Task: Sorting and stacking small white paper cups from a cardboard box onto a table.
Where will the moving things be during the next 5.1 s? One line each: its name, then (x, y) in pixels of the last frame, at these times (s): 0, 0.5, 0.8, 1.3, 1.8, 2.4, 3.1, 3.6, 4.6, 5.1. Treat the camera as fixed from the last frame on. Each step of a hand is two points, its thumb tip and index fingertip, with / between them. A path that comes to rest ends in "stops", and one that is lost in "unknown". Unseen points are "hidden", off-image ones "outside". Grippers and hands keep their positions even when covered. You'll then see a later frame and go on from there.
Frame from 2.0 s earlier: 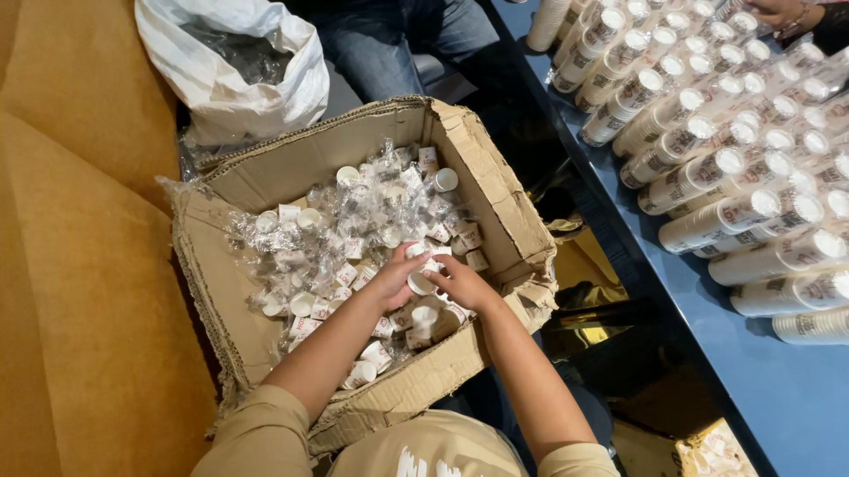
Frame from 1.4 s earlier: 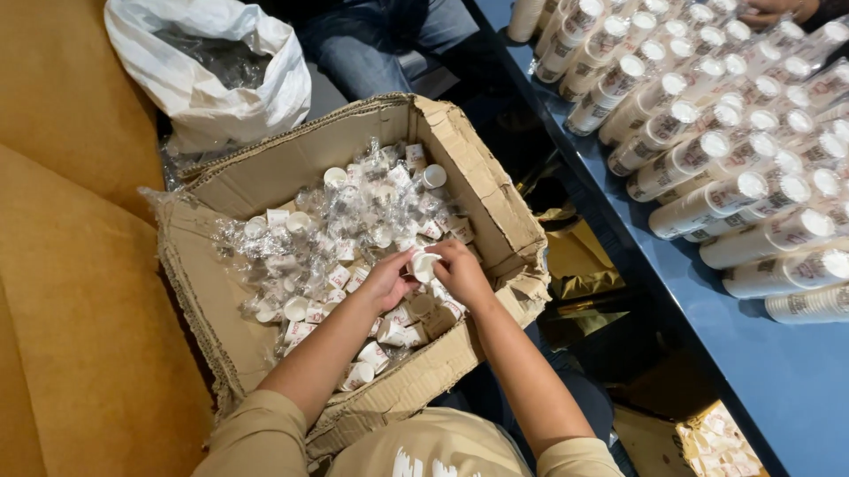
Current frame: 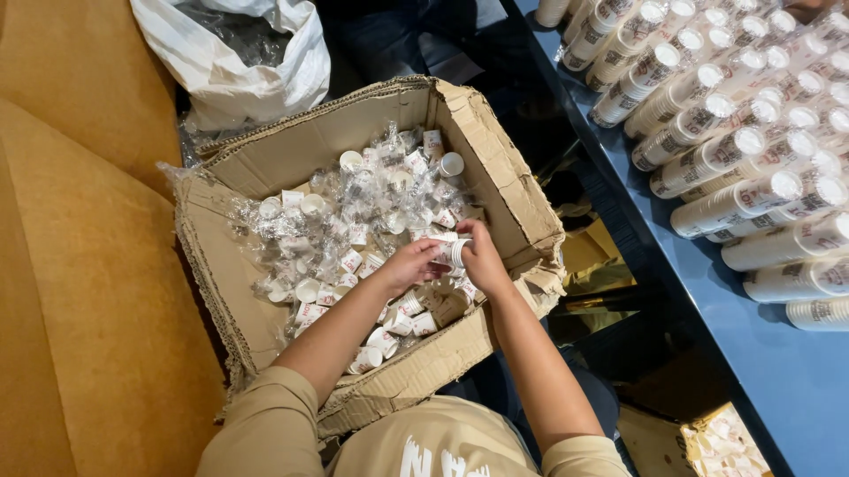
stack of white paper cups: (452, 252) (457, 248) (455, 238) (446, 246) (485, 217) (470, 222) (481, 219) (450, 239) (448, 242) (461, 220)
crumpled clear plastic wrappers: (381, 189) (381, 189) (381, 189) (381, 189) (381, 189) (381, 189) (379, 193) (403, 206) stops
small white paper cup: hidden hidden (395, 221) (440, 240) hidden hidden hidden hidden hidden hidden
left hand: (437, 248)/(447, 246) (372, 262)/(373, 260) (392, 227)/(383, 222) (443, 246)/(440, 236) (443, 247)/(444, 235) (446, 249)/(439, 198) (407, 239)/(391, 202) (403, 206)/(398, 210) (359, 230)/(359, 226) (430, 269)/(419, 239)
right hand: (464, 247)/(459, 228) (461, 248)/(453, 235) (457, 253)/(457, 219) (440, 260)/(455, 240) (470, 226)/(490, 207) (459, 231)/(476, 201) (464, 225)/(492, 208) (442, 255)/(458, 222) (438, 254)/(453, 219) (453, 231)/(475, 201)

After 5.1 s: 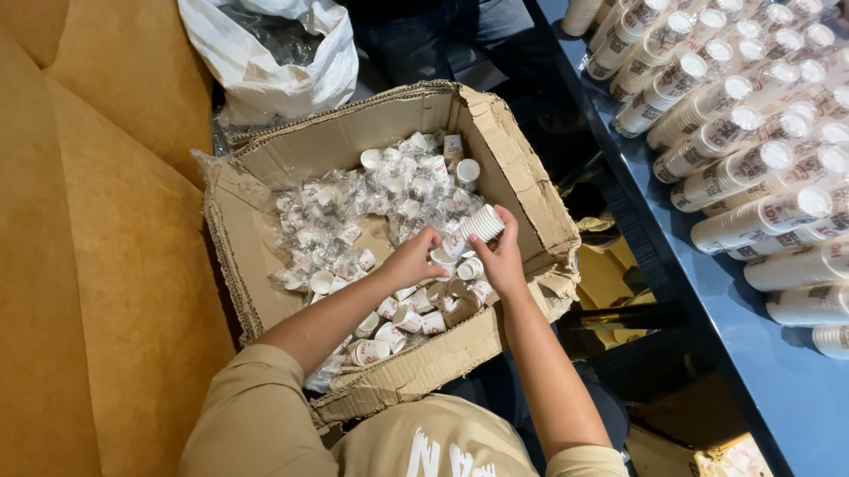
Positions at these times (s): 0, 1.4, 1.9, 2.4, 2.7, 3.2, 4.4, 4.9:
stack of white paper cups: (480, 227) (502, 229) (503, 227) (501, 223) (470, 238) (484, 233) (454, 254) (456, 255)
crumpled clear plastic wrappers: (415, 199) (438, 212) (437, 270) stops
left hand: (448, 274)/(437, 244) (438, 202)/(428, 161) (437, 275)/(412, 260) (449, 200)/(445, 181) (468, 227)/(470, 220) (458, 197)/(468, 185) (436, 168)/(417, 135) (460, 239)/(472, 219)
right hand: (472, 237)/(494, 208) (481, 240)/(520, 210) (481, 239)/(526, 209) (483, 239)/(538, 212) (460, 265)/(480, 225) (465, 251)/(507, 207) (452, 285)/(462, 224) (454, 284)/(462, 225)

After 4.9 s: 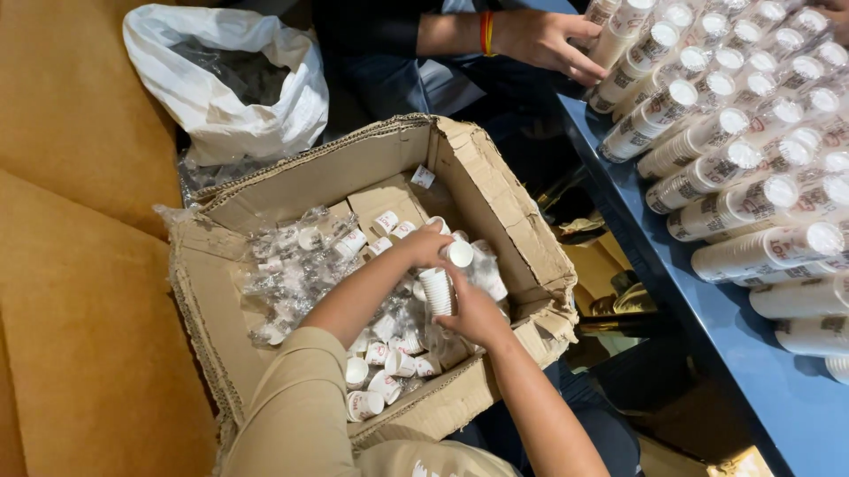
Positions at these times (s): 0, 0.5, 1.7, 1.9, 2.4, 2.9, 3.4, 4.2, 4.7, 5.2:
stack of white paper cups: (438, 293) (462, 265) (429, 301) (433, 301) (453, 282) (455, 283) (428, 295) (442, 295) (453, 280) (441, 288)
left hand: (444, 267)/(454, 245) (434, 315)/(419, 294) (408, 283)/(412, 270) (425, 281)/(425, 273) (384, 327)/(386, 304) (390, 354)/(394, 334) (410, 279)/(401, 234) (406, 267)/(404, 241) (395, 300)/(399, 298) (401, 350)/(404, 336)
right hand: (438, 324)/(441, 261) (447, 288)/(485, 240) (438, 339)/(434, 271) (437, 337)/(432, 270) (439, 309)/(469, 246) (442, 310)/(472, 245) (449, 335)/(435, 273) (438, 328)/(447, 259) (444, 313)/(469, 244) (440, 323)/(447, 254)

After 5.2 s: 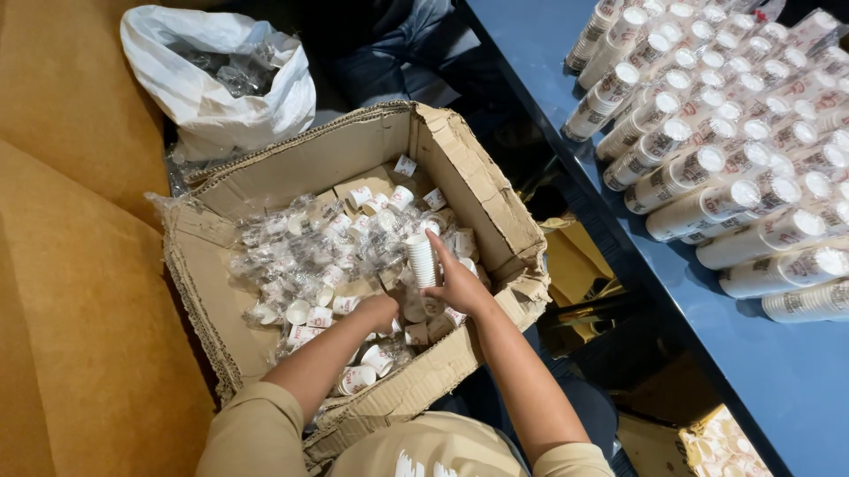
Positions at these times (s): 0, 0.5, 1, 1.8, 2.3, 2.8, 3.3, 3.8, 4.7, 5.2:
stack of white paper cups: (423, 262) (454, 235) (451, 243) (443, 244) (467, 229) (429, 246) (471, 228) (488, 226) (669, 313) (799, 475)
clear plastic sleeve: hidden hidden hidden hidden hidden hidden hidden (398, 215) (511, 342) (637, 441)
left hand: (386, 332)/(389, 319) (419, 291)/(418, 259) (385, 310)/(377, 299) (355, 298)/(354, 287) (429, 304)/(416, 236) (429, 281)/(396, 227) (405, 250)/(398, 238) (395, 197)/(396, 190) (538, 306)/(554, 285) outside/(712, 410)
right hand: (422, 296)/(427, 229) (437, 258)/(485, 213) (431, 270)/(478, 214) (426, 272)/(469, 213) (447, 250)/(504, 211) (424, 274)/(460, 215) (443, 249)/(514, 214) (459, 244)/(537, 217) (598, 328)/(795, 377) (701, 451)/outside

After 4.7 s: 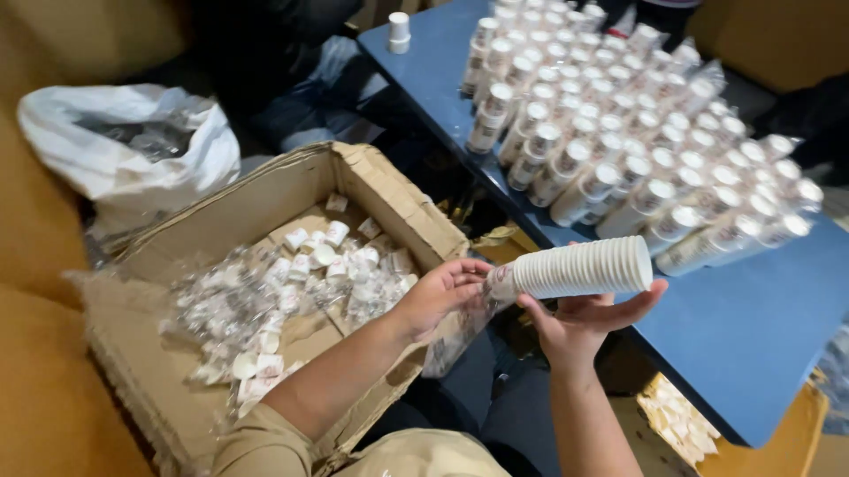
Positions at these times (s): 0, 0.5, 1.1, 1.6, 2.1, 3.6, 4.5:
stack of white paper cups: (573, 269) (697, 374) (702, 380) (679, 369) (694, 373) (631, 352) (592, 345)
clear plastic sleeve: (459, 331) (577, 387) (538, 390) (531, 393) (538, 397) (538, 401) (558, 384)
left hand: (474, 293)/(485, 272) (595, 421)/(629, 344) (611, 372)/(629, 356) (603, 355)/(619, 347) (602, 380)/(616, 339) (604, 387)/(623, 323) (589, 338)/(612, 313)
right hand: (522, 296)/(660, 289) (627, 379)/(811, 436) (664, 399)/(820, 411) (663, 386)/(766, 372) (652, 387)/(801, 424) (618, 392)/(700, 356) (576, 378)/(607, 342)

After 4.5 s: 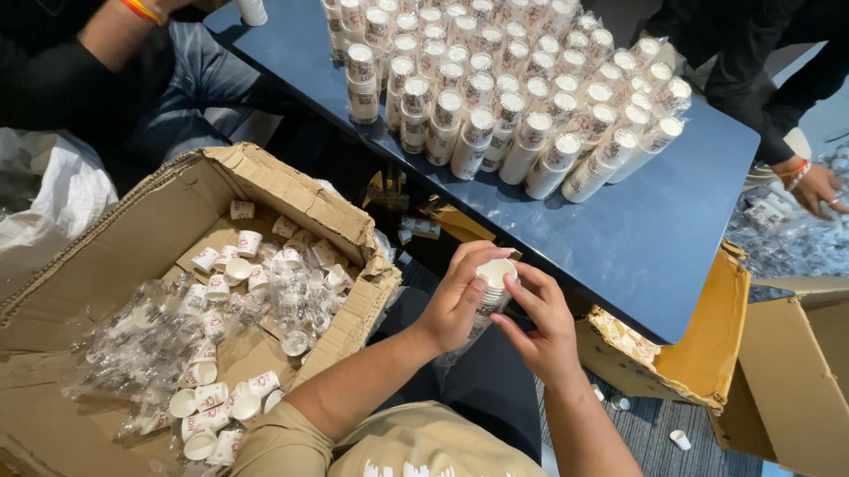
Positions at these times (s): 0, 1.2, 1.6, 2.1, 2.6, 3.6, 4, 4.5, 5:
stack of white paper cups: (492, 285) (502, 302) (506, 293) (495, 294) (484, 310) (477, 301) (470, 303) (470, 320) (467, 301)
clear plastic sleeve: (467, 331) (494, 333) (487, 316) (476, 317) (464, 332) (456, 314) (454, 312) (468, 318) (457, 274)
left hand: (483, 280)/(502, 249) (496, 325)/(485, 270) (492, 304)/(480, 290) (482, 289)/(483, 266) (476, 288)/(491, 272) (467, 291)/(470, 282) (465, 293)/(476, 263) (482, 342)/(481, 287) (468, 320)/(477, 290)
right hand: (489, 319)/(505, 278) (533, 301)/(534, 291) (536, 304)/(534, 292) (529, 302)/(526, 290) (529, 300)/(521, 289) (509, 315)/(517, 299) (486, 328)/(491, 298) (490, 310)/(487, 296) (498, 305)/(509, 295)

